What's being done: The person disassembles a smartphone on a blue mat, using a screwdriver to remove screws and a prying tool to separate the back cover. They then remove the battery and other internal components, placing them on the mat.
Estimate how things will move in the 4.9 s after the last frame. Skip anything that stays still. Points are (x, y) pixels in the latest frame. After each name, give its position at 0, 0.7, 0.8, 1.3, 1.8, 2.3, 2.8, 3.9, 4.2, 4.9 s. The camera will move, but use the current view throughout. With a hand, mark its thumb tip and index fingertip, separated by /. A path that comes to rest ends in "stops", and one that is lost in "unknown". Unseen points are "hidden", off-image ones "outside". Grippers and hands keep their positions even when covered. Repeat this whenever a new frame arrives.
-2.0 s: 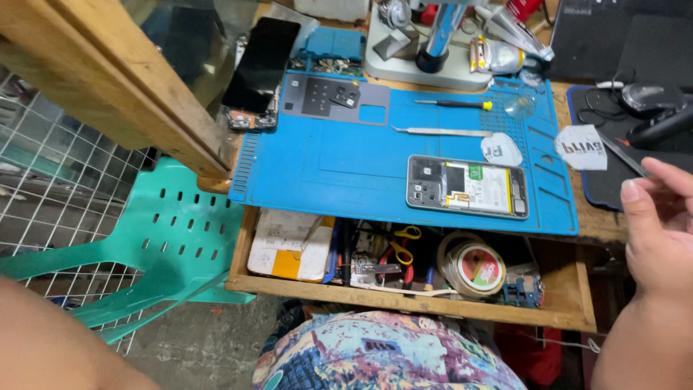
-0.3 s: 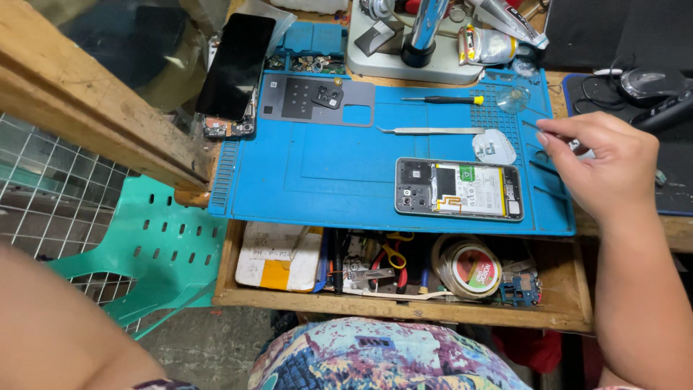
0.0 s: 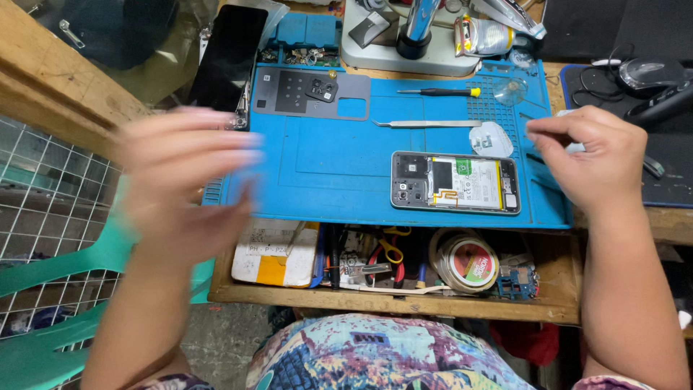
opened smartphone with exposed battery: (455, 183) (455, 183) (449, 183) (442, 181) (442, 188) (437, 172) (431, 172) (429, 177) stops
left hand: (261, 165)/(250, 146) (401, 220)/(401, 134) (399, 220)/(400, 135) (396, 219)/(404, 130) (389, 215)/(409, 141) (383, 160)/(397, 146) (392, 199)/(381, 128) (389, 213)/(384, 142) stops
right hand: (534, 131)/(537, 124) (534, 167)/(539, 153) (528, 175)/(532, 156) (457, 222)/(462, 140) (455, 207)/(463, 169) (446, 206)/(457, 129) (447, 212)/(442, 139) (418, 201)/(405, 189) (406, 169)/(403, 163) (376, 81)/(362, 68)

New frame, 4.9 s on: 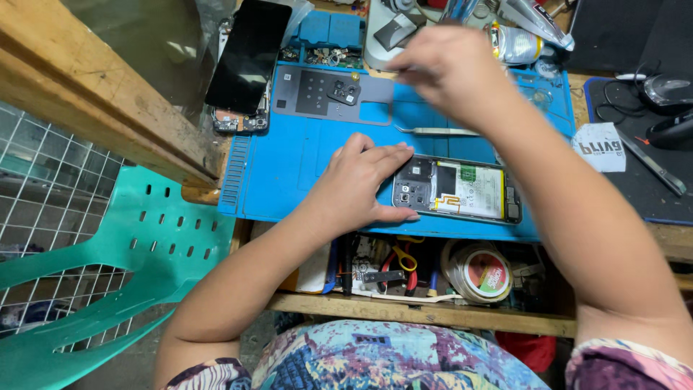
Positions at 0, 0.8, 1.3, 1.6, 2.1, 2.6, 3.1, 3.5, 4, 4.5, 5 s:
opened smartphone with exposed battery: (456, 190) (459, 191) (462, 191) (462, 192) (464, 190) (469, 194) (469, 194) (469, 194) (469, 194) (469, 194) (462, 192)
curved metal tweezers: (446, 131) (466, 119) (501, 139) (508, 140) (508, 140) (508, 140) (508, 140) (508, 140) (508, 140) (514, 140) (539, 144)
left hand: (412, 218)/(409, 151) (408, 228)/(409, 150) (402, 219)/(413, 151) (402, 217)/(413, 151) (403, 219)/(412, 151) (404, 221)/(412, 153) (361, 216)/(364, 153) (380, 202)/(395, 132) (379, 196)/(392, 125) (386, 216)/(396, 139) (395, 219)/(401, 142)
right hand: (409, 83)/(397, 69) (480, 139)/(454, 118) (509, 152)/(488, 137) (515, 95)/(503, 83) (623, 117)/(617, 104) (583, 142)/(594, 125) (611, 161)/(624, 144) (632, 168)/(640, 155) (617, 174)/(625, 168) (546, 160)/(537, 142) (481, 117)/(471, 99)

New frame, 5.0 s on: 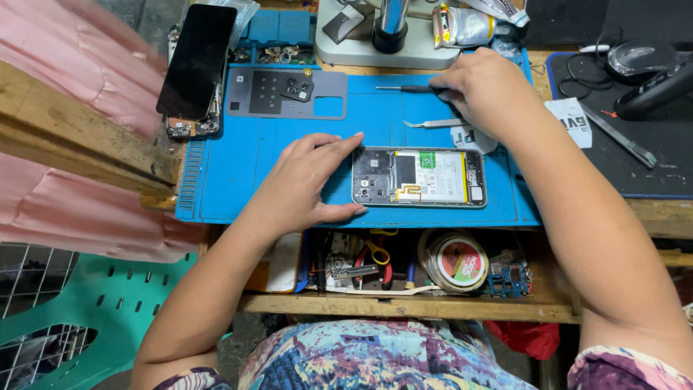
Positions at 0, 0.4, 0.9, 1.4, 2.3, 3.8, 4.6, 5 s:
black and yellow screwdriver: (420, 89) (415, 121) (434, 121) (417, 123) (359, 174) (350, 176) (352, 186) (356, 175)
left hand: (360, 212)/(357, 133) (360, 208)/(358, 133) (362, 209)/(361, 137) (363, 210)/(360, 134) (361, 208)/(361, 138) (354, 202)/(352, 186) (352, 194)/(353, 177) (350, 195)/(353, 181)
right hand: (445, 102)/(432, 84) (440, 133)/(433, 115) (426, 117)/(447, 86) (405, 134)/(425, 88) (361, 188)/(347, 159) (363, 184)/(348, 165) (360, 186)/(342, 167) (359, 178)/(346, 162)

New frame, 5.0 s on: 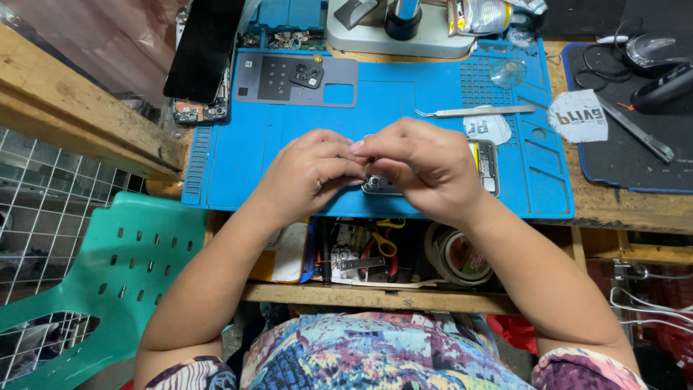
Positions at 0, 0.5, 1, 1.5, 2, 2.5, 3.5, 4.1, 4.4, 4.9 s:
opened smartphone with exposed battery: (431, 168) (430, 168) (433, 166) (433, 166) (433, 166) (433, 166) (425, 170) (405, 170) stops
black and yellow screwdriver: (367, 163) (371, 156) (519, 92) (513, 105) (507, 113) (556, 114) (509, 157) (471, 164) (466, 153) (477, 150)
left hand: (358, 184)/(362, 170) (358, 186)/(363, 174) (357, 182)/(362, 178) (359, 180)/(363, 172) (289, 68)/(287, 74) (303, 79)/(298, 63) (415, 207)/(421, 137) (394, 209)/(406, 133) (425, 163)/(447, 130) (467, 170)/(480, 153)
right hand: (370, 166)/(357, 148) (375, 167)/(360, 140) (507, 107)/(554, 62) (512, 112)/(544, 100) (505, 114)/(524, 91) (561, 108)/(605, 69) (500, 167)/(532, 135) (481, 167)/(480, 152) (450, 154)/(467, 139) (460, 156)/(482, 130)

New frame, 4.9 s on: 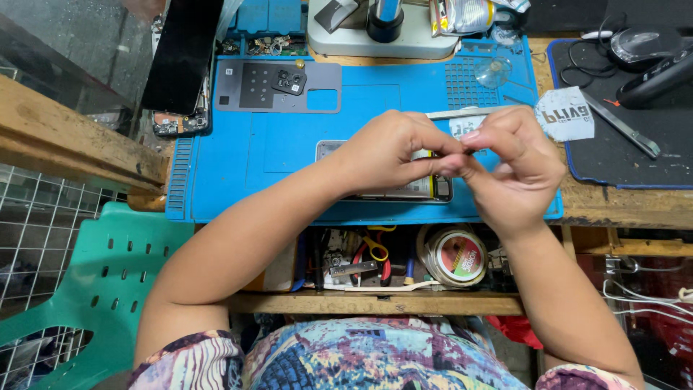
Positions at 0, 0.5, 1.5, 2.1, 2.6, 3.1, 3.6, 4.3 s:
black and yellow screwdriver: (459, 155) (467, 154) (494, 131) (484, 141) (473, 136) (463, 148) (471, 139) (466, 143)
left hand: (451, 174)/(464, 156) (432, 176)/(437, 166) (433, 177)/(438, 169) (361, 70)/(361, 72) (272, 78)/(269, 82) (288, 79)/(292, 69) (436, 163)/(442, 157) (440, 163)/(440, 157)
right hand: (443, 161)/(463, 135) (466, 150)/(480, 125) (479, 138)/(521, 101) (468, 150)/(501, 113) (466, 133)/(483, 109) (463, 138)/(472, 120) (477, 142)/(488, 116) (458, 147)/(473, 121)

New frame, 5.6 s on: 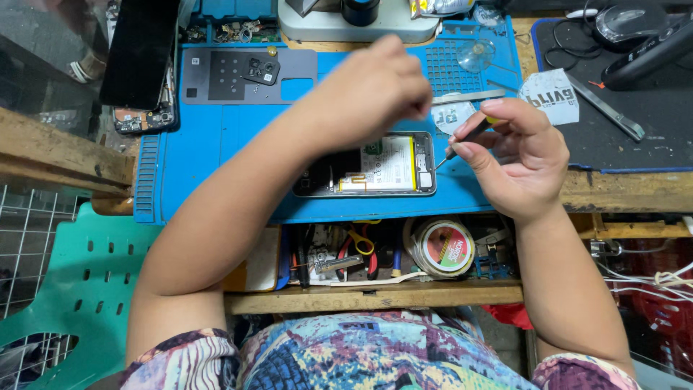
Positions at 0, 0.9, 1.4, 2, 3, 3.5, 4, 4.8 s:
black and yellow screwdriver: (469, 135) (450, 151) (465, 144) (468, 140) (475, 136) (492, 135) (485, 161) (468, 174)
left hand: (413, 117)/(414, 113) (261, 77)/(263, 73) (365, 123)/(377, 110) (416, 163)/(427, 159) (425, 169)/(435, 162) (429, 168)/(436, 164) (438, 163)/(436, 158) (297, 53)/(300, 49)
right hand: (460, 149)/(486, 113) (437, 154)/(461, 133) (451, 155)/(476, 119) (456, 149)/(482, 116) (465, 150)/(496, 101) (481, 143)/(523, 103) (473, 169)/(506, 129) (452, 188)/(483, 161)

